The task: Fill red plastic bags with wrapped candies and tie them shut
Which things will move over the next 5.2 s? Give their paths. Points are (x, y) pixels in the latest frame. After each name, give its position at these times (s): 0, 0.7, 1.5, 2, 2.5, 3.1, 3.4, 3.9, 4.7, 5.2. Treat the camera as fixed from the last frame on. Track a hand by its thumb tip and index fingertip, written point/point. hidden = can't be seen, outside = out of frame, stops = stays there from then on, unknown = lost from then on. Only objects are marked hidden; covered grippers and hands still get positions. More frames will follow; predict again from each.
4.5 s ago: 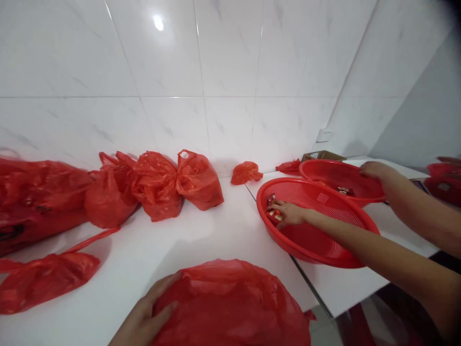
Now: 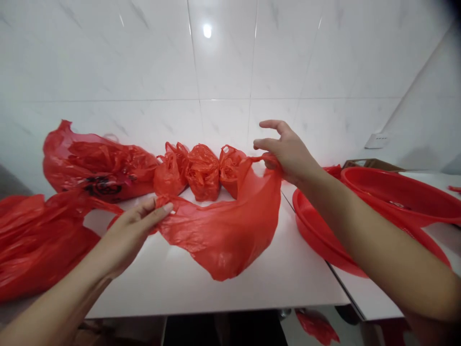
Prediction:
red plastic bag: (227, 231) (227, 247) (213, 243) (224, 258) (204, 254) (210, 235) (212, 234) (207, 231) (193, 225) (164, 226)
left hand: (175, 207)/(178, 207) (248, 222)/(240, 216) (227, 211)/(230, 217) (214, 220)/(231, 202) (184, 233)/(184, 247) (195, 218)/(198, 225) (195, 227)/(200, 229) (188, 229)/(190, 238) (196, 213)/(199, 215) unknown
right hand: (251, 149)/(255, 132) (201, 166)/(204, 163) (231, 191)/(225, 190) (226, 212)/(217, 214) (248, 205)/(248, 214) (225, 209)/(223, 213) (230, 211)/(230, 215) (241, 210)/(238, 215) (235, 211)/(236, 212) (232, 215)/(233, 217)

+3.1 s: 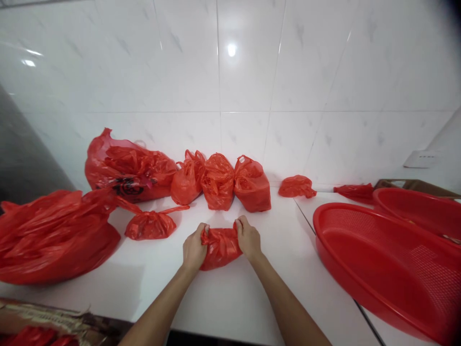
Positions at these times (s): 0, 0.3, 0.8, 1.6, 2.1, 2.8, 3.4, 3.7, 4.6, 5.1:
red plastic bag: (220, 247) (222, 246) (218, 242) (205, 235) (177, 231) (148, 227) stops
red plastic bag: hidden hidden hidden hidden hidden hidden (246, 165) (270, 148) (243, 256) (233, 256)
left hand: (207, 227)/(209, 235) (206, 236)/(210, 239) (199, 238)/(200, 246) (208, 222)/(211, 225) unknown
right hand: (237, 221)/(235, 225) (242, 224)/(241, 227) (254, 223)/(250, 229) (248, 225)/(248, 225) (244, 228)/(244, 230) (244, 224)/(243, 227) (251, 165)/(253, 167) (274, 165)/(274, 161) (239, 269)/(227, 259) (286, 243)/(272, 226)

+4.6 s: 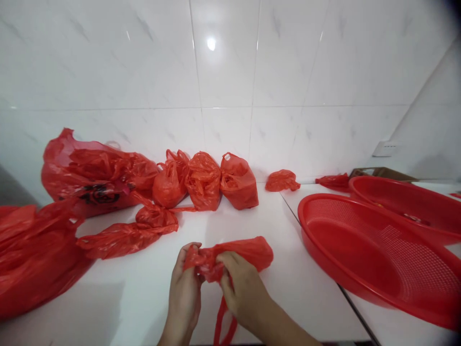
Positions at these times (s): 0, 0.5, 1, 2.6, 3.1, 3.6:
red plastic bag: (230, 259) (221, 259) (233, 266) hidden hidden (218, 270)
red plastic colander basket: (380, 255) (380, 255) (380, 255) hidden (352, 219) (347, 216)
left hand: (203, 249)/(200, 247) (176, 271)/(171, 257) (210, 275)/(217, 256) unknown
right hand: (227, 274)/(214, 265) (274, 239)/(261, 223) (252, 253)/(247, 231) unknown

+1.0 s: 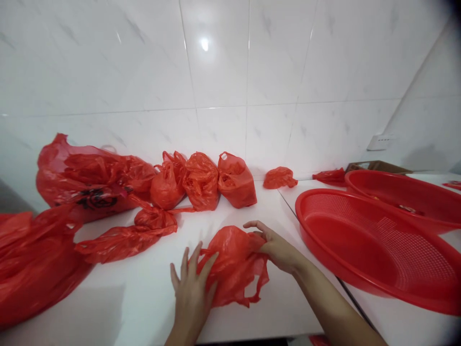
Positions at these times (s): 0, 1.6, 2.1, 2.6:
red plastic bag: (232, 264) hidden hidden (217, 269)
red plastic colander basket: (378, 248) hidden (345, 212) (339, 209)

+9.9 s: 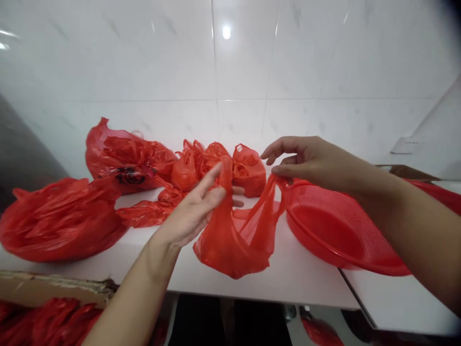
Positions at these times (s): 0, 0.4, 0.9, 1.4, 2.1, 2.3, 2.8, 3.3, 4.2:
red plastic bag: (236, 235) (243, 242) (219, 232) (232, 246) (224, 234) (223, 233) (229, 232) (227, 230) (160, 239)
red and orange wrapped candies: hidden hidden (202, 237) hidden hidden hidden (221, 239) (220, 236) hidden
left hand: (226, 186)/(228, 166) (238, 191)/(237, 203) (230, 206)/(233, 214) (214, 215)/(230, 203) (210, 217)/(212, 222) (218, 212)/(219, 218) (210, 224)/(213, 222) (198, 225)/(198, 232) (154, 230)/(158, 229)
right hand: (274, 169)/(264, 161) (229, 190)/(217, 176) (237, 202)/(230, 190) (227, 211)/(220, 214) (247, 213)/(241, 212) (237, 213)/(233, 210) (249, 215)/(247, 214) (258, 212)/(255, 210) (256, 212)/(254, 208)

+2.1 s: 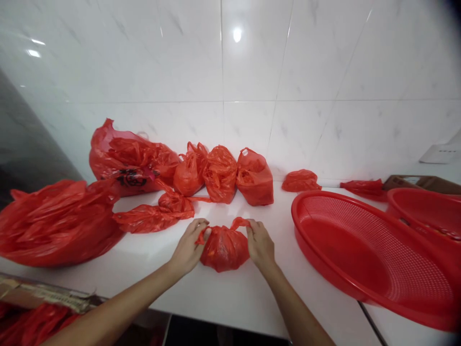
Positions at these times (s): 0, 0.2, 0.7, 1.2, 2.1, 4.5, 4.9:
red plastic bag: (225, 247) (224, 245) (230, 243) (228, 241) (155, 250) (160, 232) (160, 232)
left hand: (209, 230)/(211, 235) (218, 223)/(220, 229) (210, 234)/(214, 231) (197, 235)/(197, 242) (148, 239)/(153, 238) (259, 160)/(256, 158) (261, 169)/(259, 167)
right hand: (251, 226)/(245, 223) (240, 224)/(236, 220) (254, 226)/(251, 225) (264, 224)/(261, 221) (261, 224)/(260, 219) (297, 250)/(288, 238) (261, 211)/(261, 198)

